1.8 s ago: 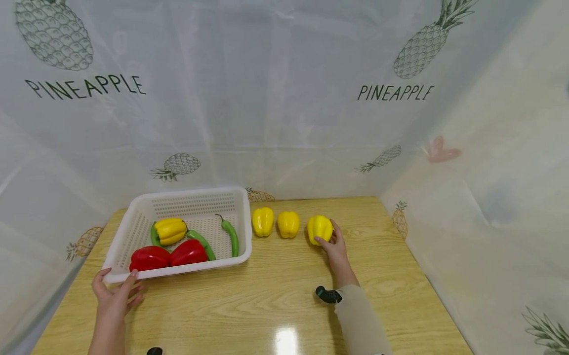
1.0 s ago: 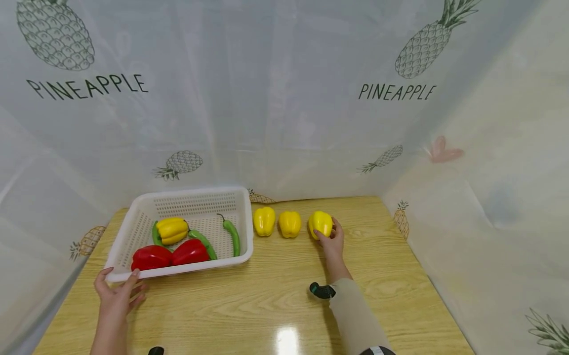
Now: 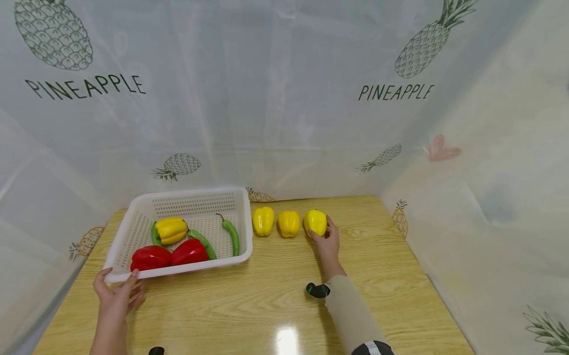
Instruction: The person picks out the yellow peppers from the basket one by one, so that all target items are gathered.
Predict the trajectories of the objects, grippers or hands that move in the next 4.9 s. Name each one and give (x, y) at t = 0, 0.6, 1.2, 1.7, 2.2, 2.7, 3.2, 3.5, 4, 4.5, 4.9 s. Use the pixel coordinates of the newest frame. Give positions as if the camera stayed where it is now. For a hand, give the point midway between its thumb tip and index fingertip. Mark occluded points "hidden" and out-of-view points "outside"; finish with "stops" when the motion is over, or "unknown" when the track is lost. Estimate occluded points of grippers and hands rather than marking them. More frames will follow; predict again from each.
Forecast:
right hand: (321, 225) (320, 225) (320, 226) (320, 226) (322, 229) (315, 236) (281, 240) (263, 239) (240, 235) (219, 234) (207, 233)

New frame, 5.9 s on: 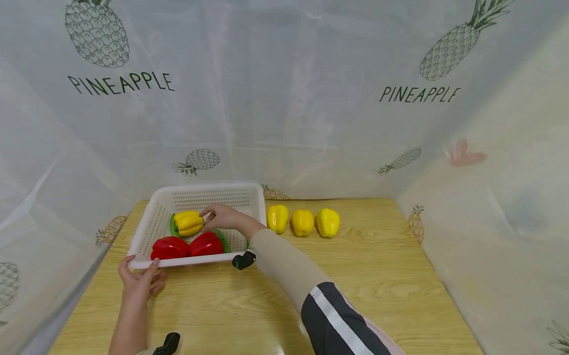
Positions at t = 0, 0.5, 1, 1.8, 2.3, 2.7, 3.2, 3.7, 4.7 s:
yellow bell pepper: (188, 223) (188, 223) (188, 222) (188, 222) (188, 223) (188, 224) (189, 227) (191, 228) (197, 230)
right hand: (198, 226) (192, 226) (188, 226) (185, 223) (186, 225) (185, 228) (187, 231) (191, 231) (200, 231)

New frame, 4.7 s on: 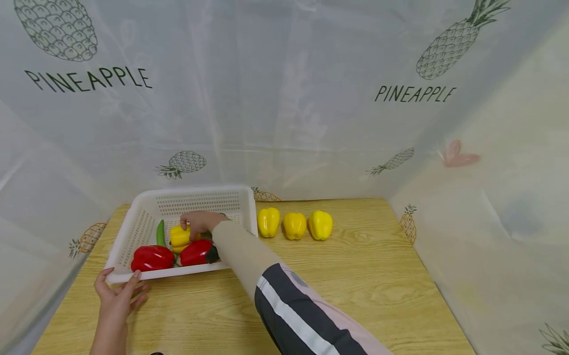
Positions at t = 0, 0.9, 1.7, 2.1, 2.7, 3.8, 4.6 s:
yellow bell pepper: (182, 238) (187, 235) (201, 234) (206, 232) (214, 225) (275, 223) (316, 219)
right hand: (185, 238) (184, 237) (198, 237) (204, 237) (214, 230) (278, 227) (321, 225)

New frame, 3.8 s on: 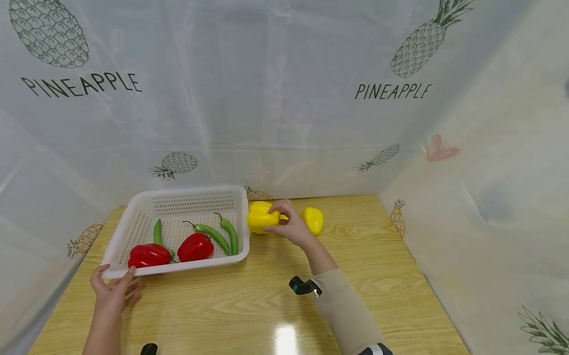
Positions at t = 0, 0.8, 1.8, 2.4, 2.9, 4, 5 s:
yellow bell pepper: (263, 218) (305, 215) (336, 227) (339, 235) (340, 236) (338, 227) (339, 224)
right hand: (266, 222) (309, 220) (342, 232) (345, 240) (346, 239) (342, 233) (344, 231)

